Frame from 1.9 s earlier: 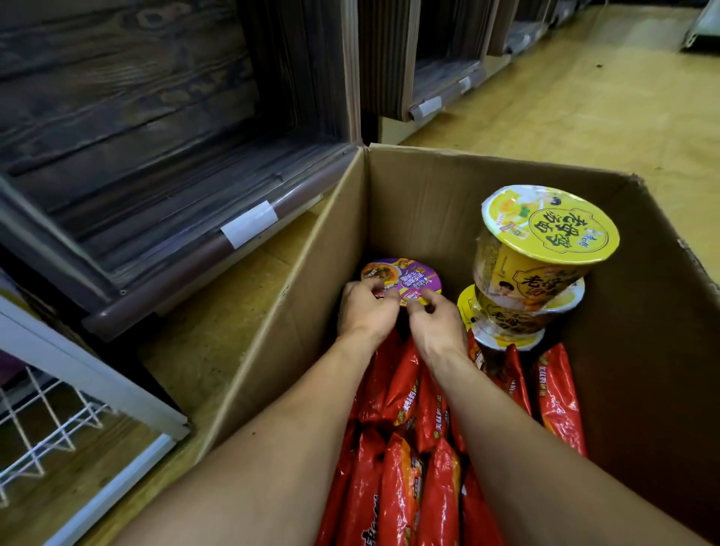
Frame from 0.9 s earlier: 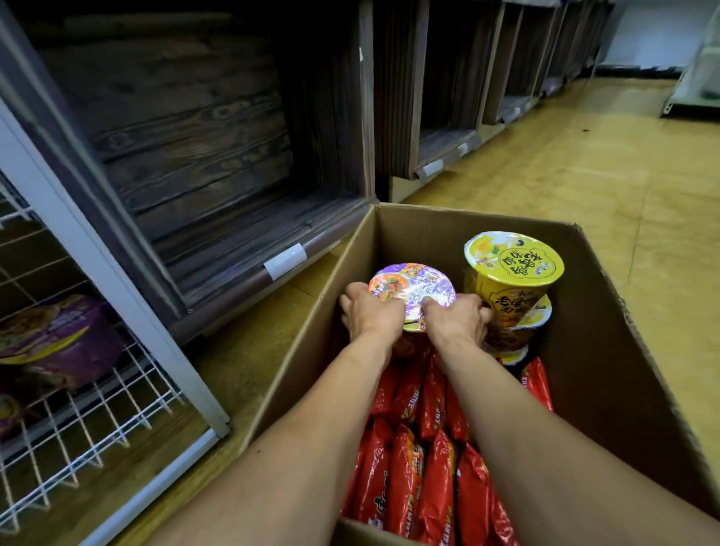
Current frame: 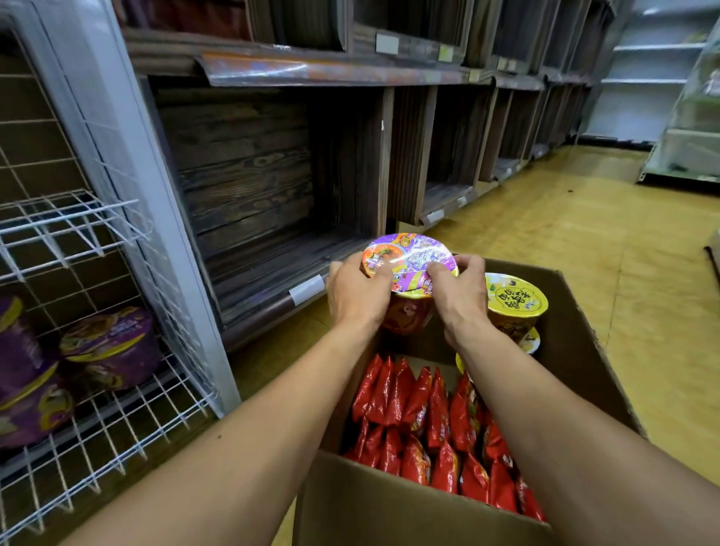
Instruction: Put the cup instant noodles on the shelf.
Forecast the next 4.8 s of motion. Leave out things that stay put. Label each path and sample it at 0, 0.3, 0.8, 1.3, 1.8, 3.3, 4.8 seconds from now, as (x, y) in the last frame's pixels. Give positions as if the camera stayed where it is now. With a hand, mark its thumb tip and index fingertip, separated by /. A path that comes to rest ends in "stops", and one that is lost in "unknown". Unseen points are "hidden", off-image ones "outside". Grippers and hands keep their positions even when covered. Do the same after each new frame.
purple cup of instant noodles: (408, 279) (390, 258) (310, 265) (246, 339) (173, 378) (103, 312) (96, 309)
left hand: (383, 260)/(371, 252) (378, 246)/(341, 223) (292, 241)/(268, 239) (207, 325)/(215, 332) (128, 356)/(138, 367) (82, 314)/(42, 333) (114, 322)/(128, 336)
right hand: (433, 262)/(448, 259) (418, 243)/(431, 238) (326, 234)/(347, 221) (241, 312)/(267, 293) (177, 354)/(194, 341) (99, 321)/(139, 303) (135, 347)/(133, 341)

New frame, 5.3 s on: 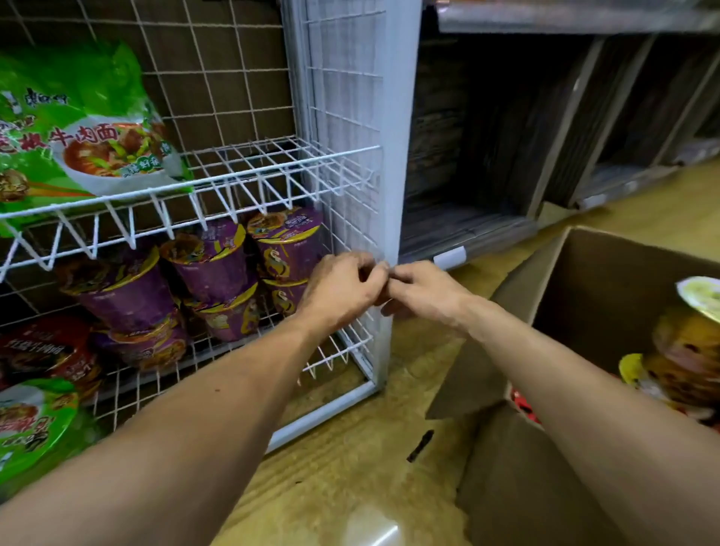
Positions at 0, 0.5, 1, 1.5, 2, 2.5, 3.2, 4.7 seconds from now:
yellow cup of instant noodles: (695, 324) (695, 324) (695, 324) (711, 324) (704, 326) (672, 329) (608, 251) (366, 305)
left hand: (383, 259)/(371, 284) (541, 254)/(534, 265) (665, 308)/(663, 310) outside/(701, 300) outside/(719, 314) (684, 322)/(667, 308) (622, 264)/(584, 243) (347, 273)/(324, 278)
right hand: (382, 285)/(372, 294) (535, 270)/(514, 276) (664, 313)/(645, 326) outside outside outside (664, 266)/(686, 243) (386, 293)/(398, 285)

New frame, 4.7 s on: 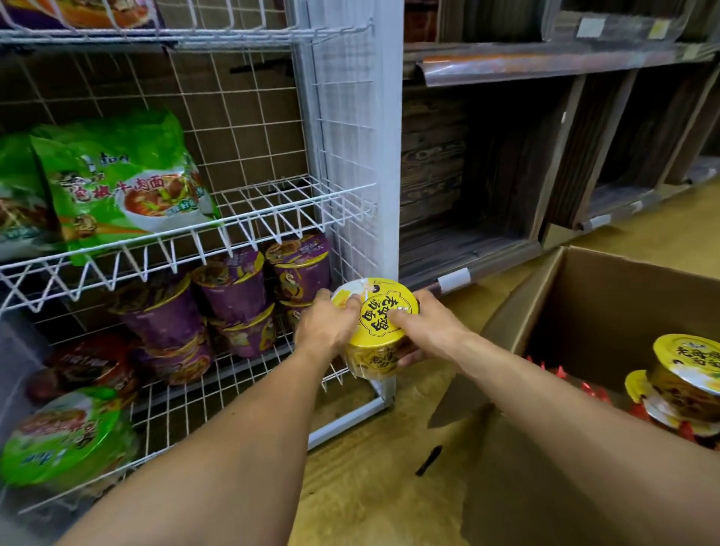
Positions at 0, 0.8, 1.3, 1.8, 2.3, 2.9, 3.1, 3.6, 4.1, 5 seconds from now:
yellow cup of instant noodles: (375, 323) (256, 343) (215, 372) (199, 386) (180, 386) (192, 393) stops
yellow cup of instant noodles: (689, 375) (689, 375) (689, 375) (689, 375) (689, 375) (689, 375) (689, 375) (689, 375) (689, 375) (713, 370)
left hand: (354, 292)/(334, 297) (230, 320)/(216, 331) (196, 360)/(176, 370) (188, 374)/(157, 387) (246, 357)/(193, 362) (350, 300)/(348, 313) (397, 288)/(392, 305) (564, 287)/(564, 297) (655, 342)/(647, 350) (693, 374)/(666, 366)
right hand: (388, 309)/(400, 303) (260, 336)/(273, 312) (221, 374)/(232, 344) (208, 389)/(216, 364) (249, 371)/(253, 346) (358, 302)/(358, 318) (409, 288)/(405, 302) (577, 292)/(560, 298) (661, 352)/(652, 355) (715, 380)/outside

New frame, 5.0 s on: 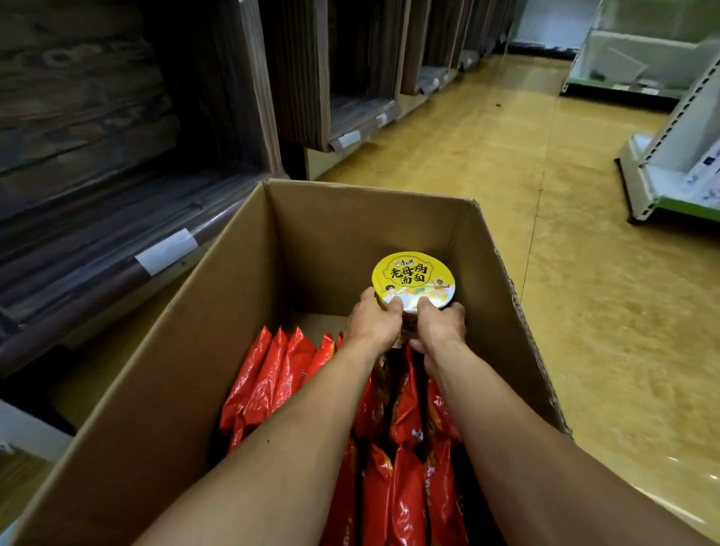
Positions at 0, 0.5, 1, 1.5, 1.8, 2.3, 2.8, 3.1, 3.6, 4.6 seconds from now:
yellow cup of instant noodles: (413, 287) (409, 289) (381, 281) (320, 264) (287, 248) (223, 216) (32, 258) outside outside outside
left hand: (397, 298)/(383, 293) (403, 309)/(384, 289) (368, 286)/(335, 265) (294, 252)/(255, 230) (251, 229)/(211, 205) (101, 176)/(123, 174) outside outside outside outside
right hand: (416, 296)/(441, 304) (415, 305)/(445, 296) (400, 288)/(429, 301) (317, 248)/(361, 245) (285, 230)/(334, 220) (228, 181)/(270, 173) (24, 214)/(98, 190) outside/(18, 231) outside outside

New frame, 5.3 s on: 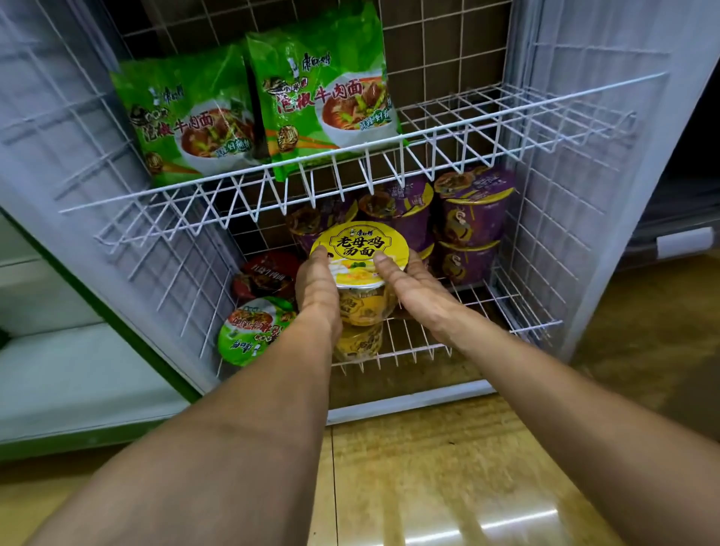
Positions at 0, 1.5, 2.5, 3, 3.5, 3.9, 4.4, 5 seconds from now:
yellow cup of instant noodles: (360, 270) (323, 268) (456, 282) stops
left hand: (327, 241)/(342, 260) (386, 235)/(369, 222) outside outside outside outside outside outside
right hand: (375, 250)/(400, 242) (402, 235)/(409, 236) outside outside outside outside outside outside

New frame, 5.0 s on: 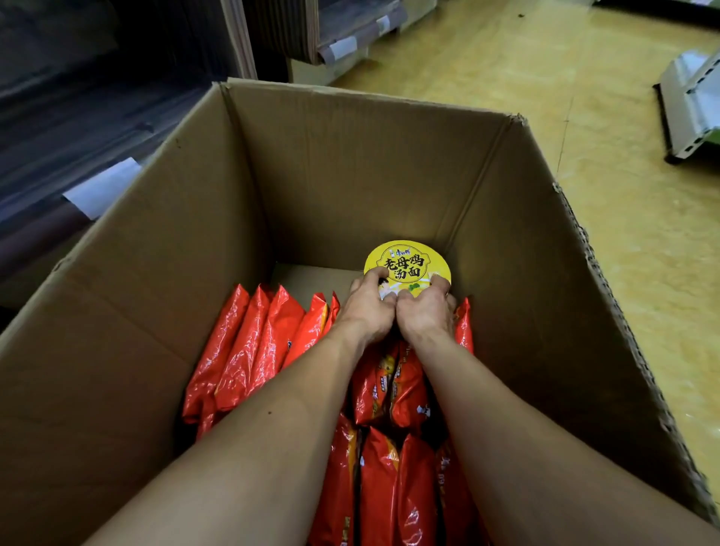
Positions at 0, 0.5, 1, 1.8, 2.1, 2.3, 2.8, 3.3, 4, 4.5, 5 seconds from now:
yellow cup of instant noodles: (407, 272) (398, 265) (364, 233) (191, 195) (57, 127) outside hidden hidden hidden outside outside
left hand: (393, 291)/(387, 271) (412, 250)/(384, 265) (348, 237)/(304, 202) (218, 178)/(175, 115) (162, 134)/(83, 14) (63, 119)/outside outside unknown
right hand: (405, 289)/(437, 275) (402, 268)/(432, 262) (387, 229)/(421, 227) (303, 140)/(354, 105) (246, 119)/(318, 71) (196, 75)/(281, 60) outside outside outside outside outside

